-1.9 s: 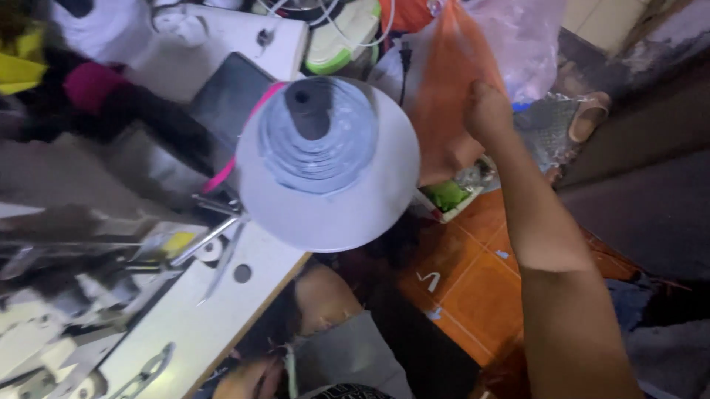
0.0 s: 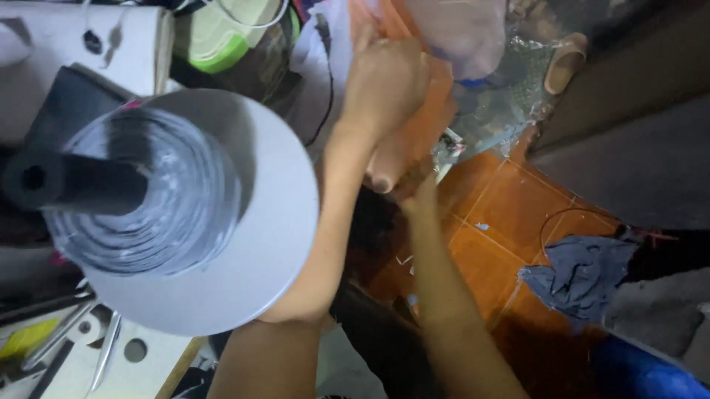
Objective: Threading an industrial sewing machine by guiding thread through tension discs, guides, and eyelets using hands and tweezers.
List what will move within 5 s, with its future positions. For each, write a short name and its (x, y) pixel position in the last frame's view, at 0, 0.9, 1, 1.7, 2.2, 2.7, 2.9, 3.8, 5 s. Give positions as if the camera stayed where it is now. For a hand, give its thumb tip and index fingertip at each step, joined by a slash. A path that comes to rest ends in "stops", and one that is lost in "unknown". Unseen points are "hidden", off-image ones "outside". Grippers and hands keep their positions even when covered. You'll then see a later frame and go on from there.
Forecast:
white thread cone with black core: hidden hidden hidden hidden hidden (424, 246) (384, 362) outside outside
orange plastic bag: (410, 105) (409, 92) (406, 96) (398, 88) (414, 73) (407, 117) stops
left hand: (417, 59)/(412, 73) (398, 27)/(392, 37) (394, 31)/(391, 42) (367, 40)/(362, 24) (394, 49)/(396, 60) (423, 263)/(401, 212) (385, 384)/(348, 360) outside outside
right hand: (422, 147)/(409, 144) (437, 140)/(439, 118) (442, 140)/(444, 117) (460, 95)/(467, 47) (389, 119)/(411, 27) (426, 180)/(426, 155) (425, 243)/(421, 227) outside outside

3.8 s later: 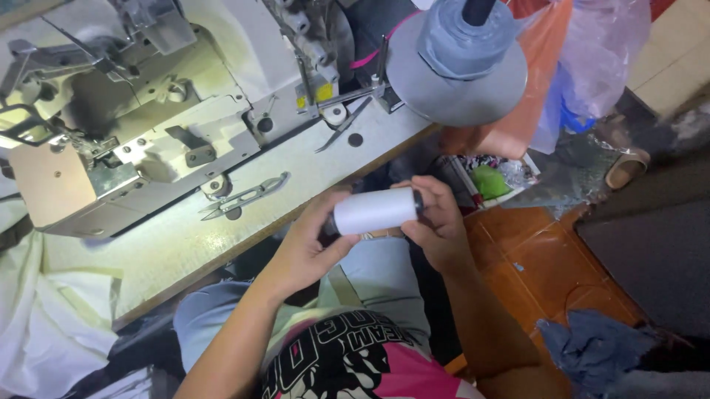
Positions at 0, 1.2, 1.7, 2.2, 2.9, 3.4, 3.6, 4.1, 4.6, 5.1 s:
white thread cone with black core: (374, 212) (123, 274) (105, 261) (96, 288) (63, 261) (92, 280) (85, 265) (90, 262) (115, 252) (83, 260)
left hand: (360, 237)/(348, 191) (187, 293)/(184, 257) (177, 279)/(162, 243) (134, 314)/(171, 266) (91, 280)/(134, 244) (114, 292)/(169, 252) (114, 288)/(150, 240) (135, 281)/(142, 236) (163, 277)/(136, 236) (156, 271)/(104, 241)
right hand: (400, 226)/(412, 180) (212, 251)/(212, 276) (198, 200)/(197, 224) (234, 167)/(237, 182) (218, 262)/(219, 288) (206, 201)/(198, 206) (181, 238)/(208, 241) (118, 232)/(127, 233) (164, 222)/(170, 234) (124, 264)/(140, 275)

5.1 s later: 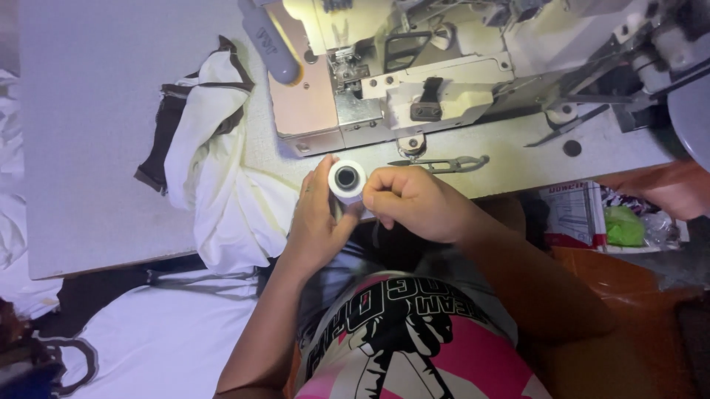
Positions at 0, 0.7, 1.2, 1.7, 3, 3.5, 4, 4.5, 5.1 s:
white thread cone with black core: (347, 183) (367, 186) (367, 186) (367, 186) (367, 186) (385, 205) (364, 168) (377, 172) (372, 170)
metal thread snips: (439, 165) (422, 166) (435, 220) (386, 208) (493, 157) (506, 166) stops
left hand: (361, 206)/(330, 161) (347, 198)/(350, 192) (346, 200)/(352, 195) (361, 209)/(366, 205) (320, 206)/(331, 199) (301, 227)/(316, 224) (369, 193)/(369, 166) (369, 191)/(376, 163) (364, 189)/(377, 165)
right hand: (366, 198)/(378, 214) (427, 179)/(426, 160) (419, 222)/(417, 203) (382, 224)/(393, 203) (448, 181)/(458, 153) (396, 220)/(388, 166) (397, 242)/(380, 195) (387, 249)/(377, 235) (516, 292)/(506, 297)

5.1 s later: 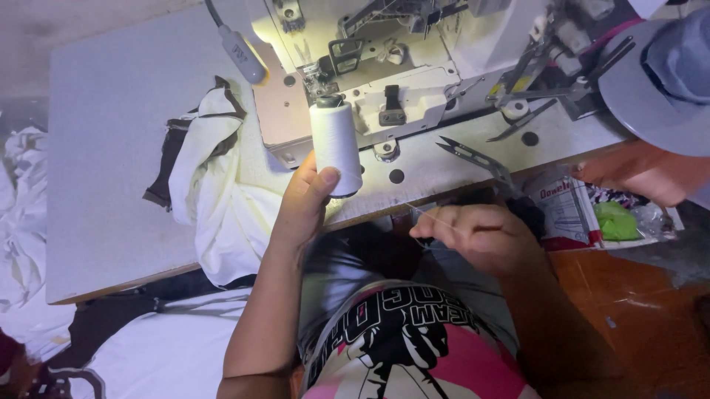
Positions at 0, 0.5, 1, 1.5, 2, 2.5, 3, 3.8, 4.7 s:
white thread cone with black core: (335, 146) (399, 231) (403, 176) outside outside outside outside outside outside
left hand: (334, 170)/(347, 153) (373, 241)/(395, 218) (416, 212)/(390, 165) (391, 204)/(390, 176) (375, 163)/(368, 163) unknown
right hand: (470, 240)/(463, 247) (443, 115)/(450, 133) (451, 189)/(450, 141) outside outside outside outside outside outside

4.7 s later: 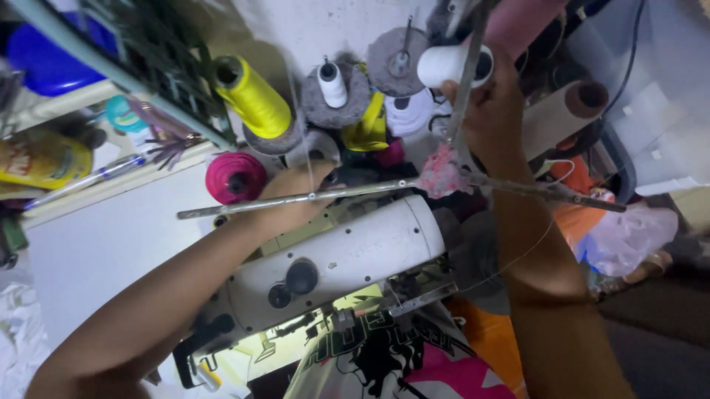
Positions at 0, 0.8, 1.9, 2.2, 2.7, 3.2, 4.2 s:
white thread cone with black core: (455, 67) (424, 10) (407, 47) stops
empty black thread cone: (353, 177) (365, 169) hidden hidden hidden hidden hidden
left hand: (336, 190)/(337, 167) (361, 187)/(351, 176) (385, 33)/outside (379, 41)/(377, 44) (384, 7)/(387, 9) (388, 2)/(389, 14) (390, 3)/(387, 25)
right hand: (445, 87)/(471, 49) (412, 21)/outside outside (418, 9)/outside (377, 50)/outside (402, 13)/(391, 7) (396, 11)/(387, 4)

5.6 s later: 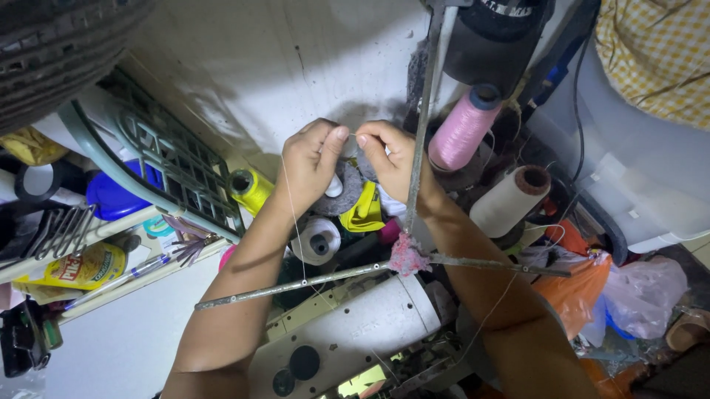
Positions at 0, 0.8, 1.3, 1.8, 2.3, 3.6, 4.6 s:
left hand: (341, 129)/(345, 142) (360, 113)/(363, 117) (416, 15)/(419, 20) outside outside outside outside
right hand: (361, 137)/(353, 136) (376, 132)/(373, 117) (453, 37)/(452, 7) outside/(411, 1) outside outside outside

